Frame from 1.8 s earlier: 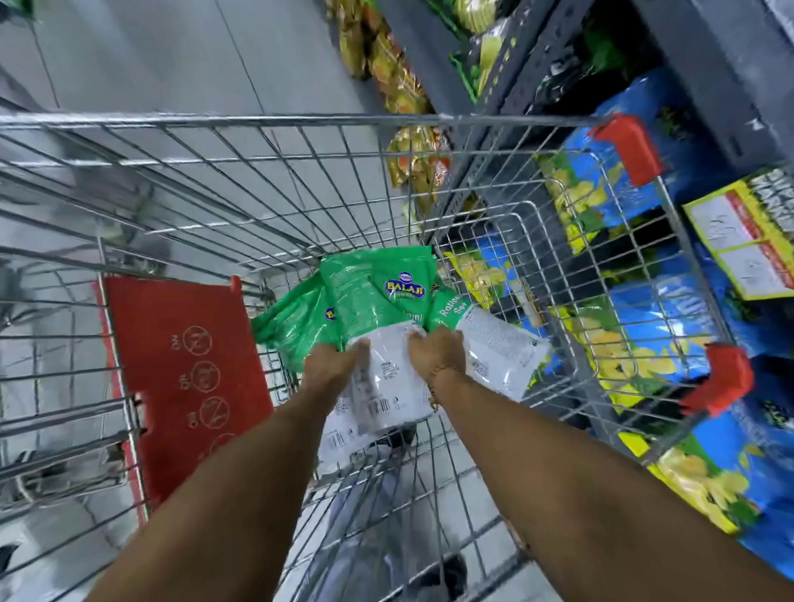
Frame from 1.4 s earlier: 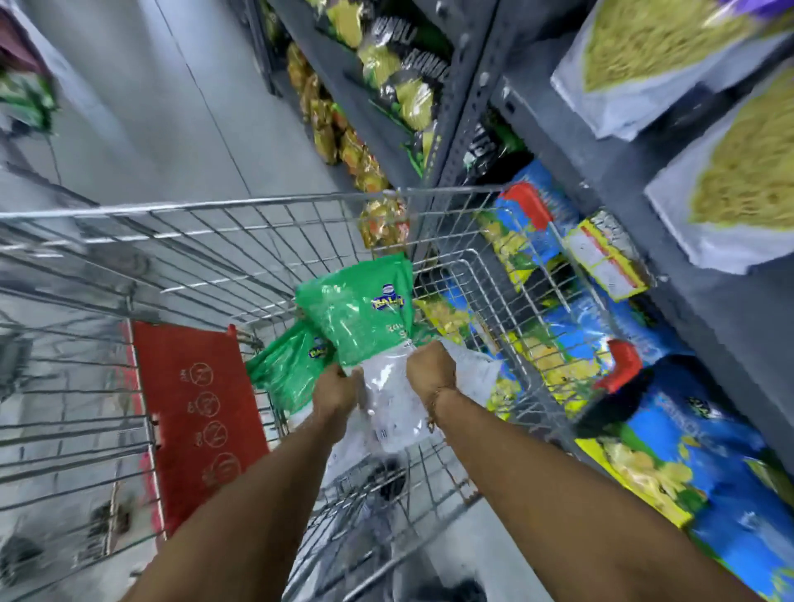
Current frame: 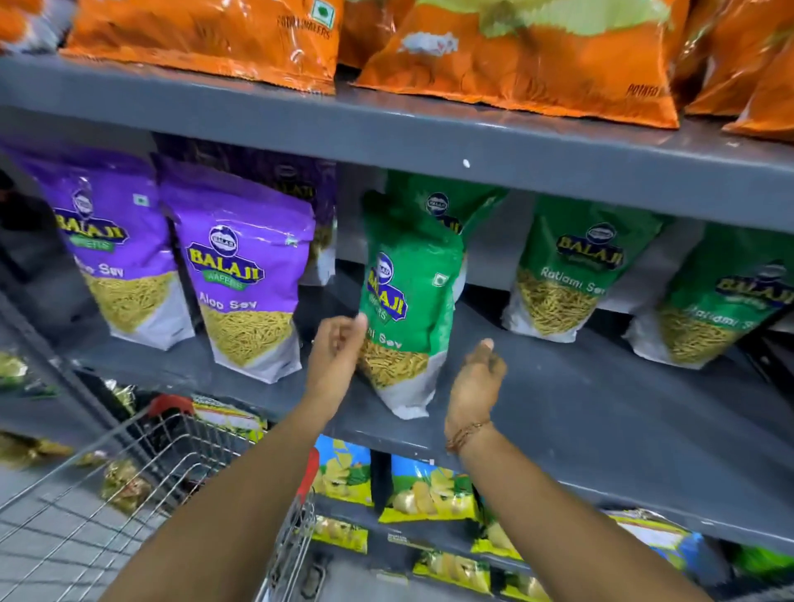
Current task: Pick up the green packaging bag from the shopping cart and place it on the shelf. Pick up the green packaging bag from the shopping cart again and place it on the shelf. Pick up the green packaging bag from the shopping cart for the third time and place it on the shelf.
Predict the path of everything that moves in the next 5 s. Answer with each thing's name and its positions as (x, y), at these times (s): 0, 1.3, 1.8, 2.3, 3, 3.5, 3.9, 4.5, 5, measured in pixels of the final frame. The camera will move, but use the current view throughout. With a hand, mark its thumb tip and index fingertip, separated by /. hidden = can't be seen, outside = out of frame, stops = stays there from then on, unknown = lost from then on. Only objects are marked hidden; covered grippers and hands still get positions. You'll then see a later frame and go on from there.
green Balaji snack bag: (407, 310) hidden (391, 301) stops
green Balaji snack bag: hidden outside (112, 477) (557, 358) (588, 357) (619, 335) stops
green Balaji snack bag: outside outside outside outside outside outside outside outside (41, 596)
left hand: (365, 317)/(364, 331) (171, 593)/(192, 601) (103, 511)/(105, 512) (520, 393)/(504, 412) (513, 341)/(523, 374) (612, 350)/(551, 357) (266, 439)/(296, 450) outside outside
right hand: (480, 340)/(465, 347) (185, 574)/(198, 557) (177, 474)/(190, 455) (598, 427)/(595, 395) (685, 387)/(668, 385) (651, 350)/(612, 342) (392, 449)/(380, 474) outside (121, 583)/(137, 565)

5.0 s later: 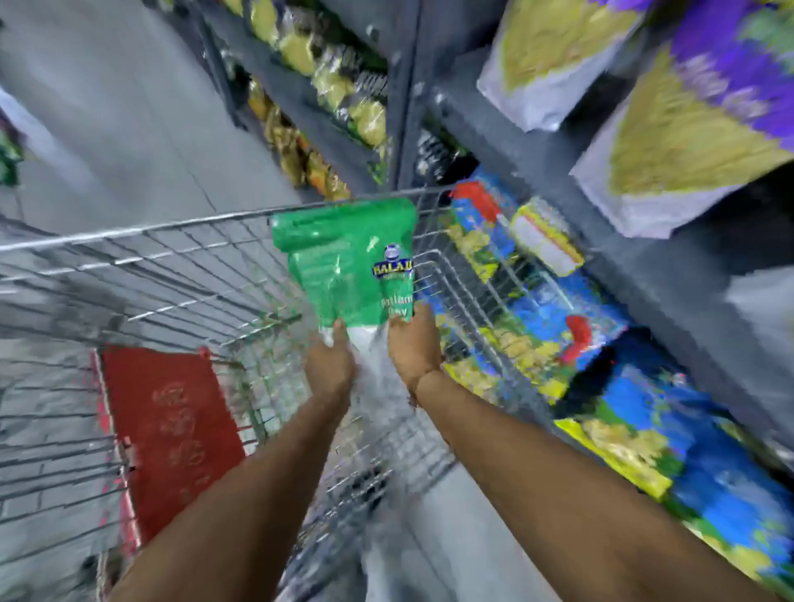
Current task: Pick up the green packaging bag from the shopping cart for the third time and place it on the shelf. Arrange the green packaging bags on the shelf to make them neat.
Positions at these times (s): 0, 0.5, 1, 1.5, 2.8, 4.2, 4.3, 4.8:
green Balaji snack bag: (357, 288) outside outside outside outside stops
left hand: (340, 317)/(328, 334) outside outside outside outside outside outside outside
right hand: (397, 319)/(404, 314) outside unknown

